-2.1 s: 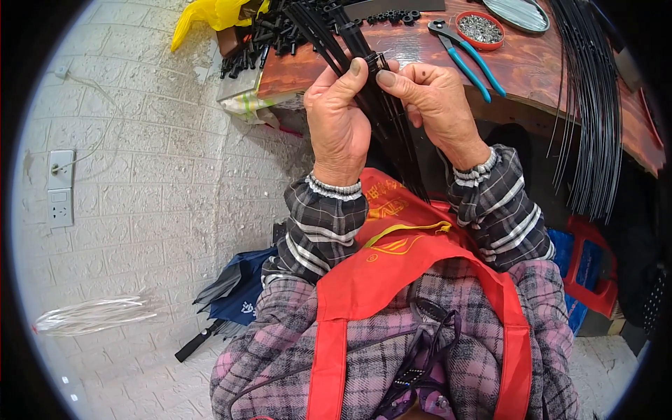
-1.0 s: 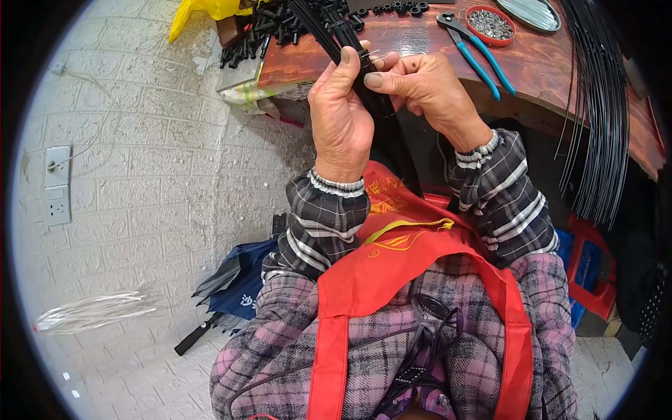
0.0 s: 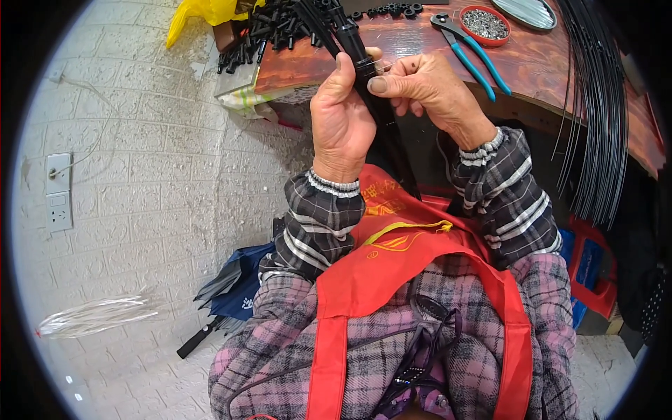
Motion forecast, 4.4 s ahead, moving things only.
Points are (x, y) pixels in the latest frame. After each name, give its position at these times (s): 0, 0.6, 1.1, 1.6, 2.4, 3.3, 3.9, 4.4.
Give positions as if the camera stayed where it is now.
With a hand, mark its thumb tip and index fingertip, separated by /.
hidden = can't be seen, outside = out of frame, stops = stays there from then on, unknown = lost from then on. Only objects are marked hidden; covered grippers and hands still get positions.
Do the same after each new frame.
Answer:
black umbrella rib bundle with runner: (375, 99) (386, 99) (369, 96) (358, 97) (353, 103) (362, 100) (365, 95) (373, 97)
teal-handled pliers: (463, 48) (463, 48) (463, 48) (463, 48) (463, 48) (467, 43) (448, 78) (430, 67)
left hand: (343, 61)/(376, 58) (355, 65)/(401, 63) (335, 73)/(386, 61) (324, 63)/(374, 48) (317, 73)/(362, 49) (330, 76)/(375, 60) (335, 69)/(383, 55) (344, 71)/(396, 52)
right hand: (380, 89)/(403, 101) (392, 89)/(402, 70) (379, 98)/(383, 91) (376, 80)/(386, 67) (381, 84)/(386, 93) (475, 78)/(500, 70) (457, 115)/(446, 107) (488, 79)/(440, 38)

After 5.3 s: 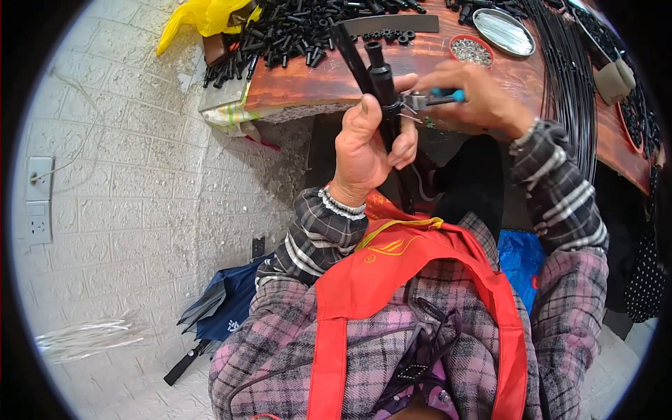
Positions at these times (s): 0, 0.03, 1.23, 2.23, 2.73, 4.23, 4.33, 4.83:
black umbrella rib bundle with runner: (391, 124) (390, 123) (375, 118) (394, 123) stops
teal-handled pliers: (433, 99) (431, 101) (421, 105) (457, 123) (457, 127) (459, 137) (455, 129) (454, 124)
left hand: (360, 103)/(416, 86) (358, 104)/(414, 86) (350, 90)/(398, 83) (430, 130)/(424, 97) (431, 133)/(431, 104) (393, 109)/(435, 117) (362, 93)/(436, 114) (354, 90)/(431, 117)
right hand: (439, 112)/(427, 86) (435, 120)/(424, 95) (460, 118)/(448, 82) (491, 158)/(492, 146) (492, 174)/(484, 146) (494, 173)/(501, 156) (490, 170)/(495, 152) (501, 161)/(486, 122)

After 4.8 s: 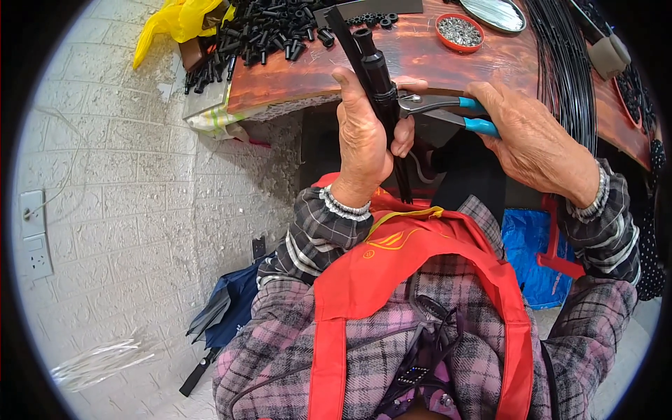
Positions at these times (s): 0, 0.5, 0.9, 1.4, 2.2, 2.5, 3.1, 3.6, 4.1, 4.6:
black umbrella rib bundle with runner: (386, 113) (385, 116) (390, 116) (378, 117) (365, 124) (366, 121) (356, 119) stops
teal-handled pliers: (446, 109) (444, 112) (449, 101) (431, 102) (408, 60) (405, 58) (424, 84) (409, 90) (406, 86) (404, 87)
left hand: (335, 82)/(421, 103) (332, 84)/(424, 99) (339, 80)/(432, 95) (328, 83)/(416, 87) (320, 99)/(375, 72) (326, 96)/(377, 74) (326, 93)/(377, 79) (330, 95)/(380, 77) stops
right hand: (499, 145)/(481, 105) (482, 140)/(488, 126) (508, 107)/(511, 103) (493, 119)/(494, 114) (389, 115)/(387, 111) (387, 109)/(385, 103) (440, 121)/(436, 114) (473, 115)/(440, 65) (475, 110)/(437, 61) (474, 106)/(436, 58)

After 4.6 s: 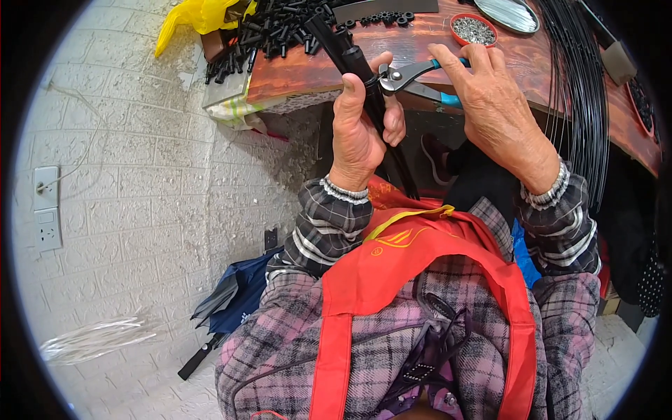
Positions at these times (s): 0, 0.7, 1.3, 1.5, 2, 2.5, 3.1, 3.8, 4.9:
black umbrella rib bundle with runner: (376, 107) (373, 107) (392, 108) (397, 108) (399, 110) (402, 110) (411, 113) (394, 105) (396, 102)
teal-handled pliers: (420, 81) (425, 93) (463, 126) (464, 97) (468, 124) (476, 110) (481, 133) (449, 99) (449, 98)
left hand: (346, 84)/(399, 67) (350, 83)/(394, 72) (426, 119)/(435, 92) (428, 111)/(430, 82) (436, 120)/(441, 97) (442, 119)/(445, 92) (455, 137)/(457, 103) (351, 72)/(432, 82) (357, 76)/(429, 80)
right hand: (488, 102)/(450, 53) (471, 111)/(468, 87) (503, 193)/(474, 161) (517, 132)/(498, 87) (514, 172)/(496, 137) (523, 149)/(510, 105) (511, 179)/(527, 176) (497, 138)/(473, 77) (487, 117)/(481, 94)

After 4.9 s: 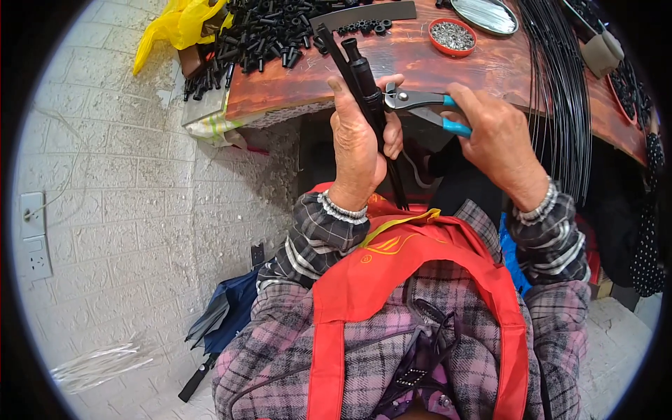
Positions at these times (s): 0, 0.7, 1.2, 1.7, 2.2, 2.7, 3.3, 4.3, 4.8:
black umbrella rib bundle with runner: (376, 115) (368, 112) (369, 103) (370, 103) (367, 101) (360, 115) (369, 115) (371, 117) (371, 120)
teal-handled pliers: (428, 107) (466, 63) (457, 5) (435, 5) (406, 10) (422, 1) (470, 38) (441, 47) (448, 61)
left hand: (335, 91)/(408, 90) (329, 79)/(393, 77) (361, 90)/(388, 74) (364, 90)/(386, 72) (360, 94)/(379, 81) (353, 99)/(374, 86) (392, 100)/(397, 81) (348, 96)/(396, 82) (340, 90)/(397, 82)
right hand: (467, 124)/(461, 101) (458, 109)/(467, 107) (475, 43)/(484, 35) (465, 36)/(470, 34) (423, 39)/(436, 40) (434, 32)/(439, 30) (446, 86)/(443, 72) (403, 94)/(404, 87) (402, 100)/(399, 93)

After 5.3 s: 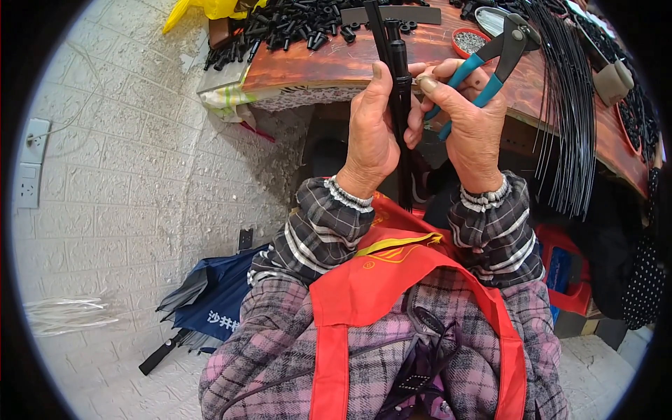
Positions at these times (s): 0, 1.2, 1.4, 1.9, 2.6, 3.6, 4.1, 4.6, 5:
black umbrella rib bundle with runner: (400, 105) (380, 104) (384, 103) (383, 104) (384, 109) (353, 104) (384, 155) (413, 120) (390, 118)
teal-handled pliers: (491, 68) (455, 106) (444, 96) (437, 96) (445, 103) (432, 53) (446, 60) stops
left hand: (377, 70)/(429, 78) (344, 71)/(421, 81) (346, 69)/(425, 83) (345, 70)/(424, 84) (339, 71)/(426, 85) (367, 65)/(374, 54) (271, 85)/(298, 72) (391, 109)/(401, 99) (393, 64)/(391, 46)
right hand: (441, 88)/(442, 79) (482, 130)/(488, 124) (488, 126)/(485, 106) (482, 114)/(482, 94) (481, 124)/(497, 115) (442, 85)/(454, 74) (390, 206)/(394, 144) (410, 194)/(424, 193) (420, 139)/(422, 131)

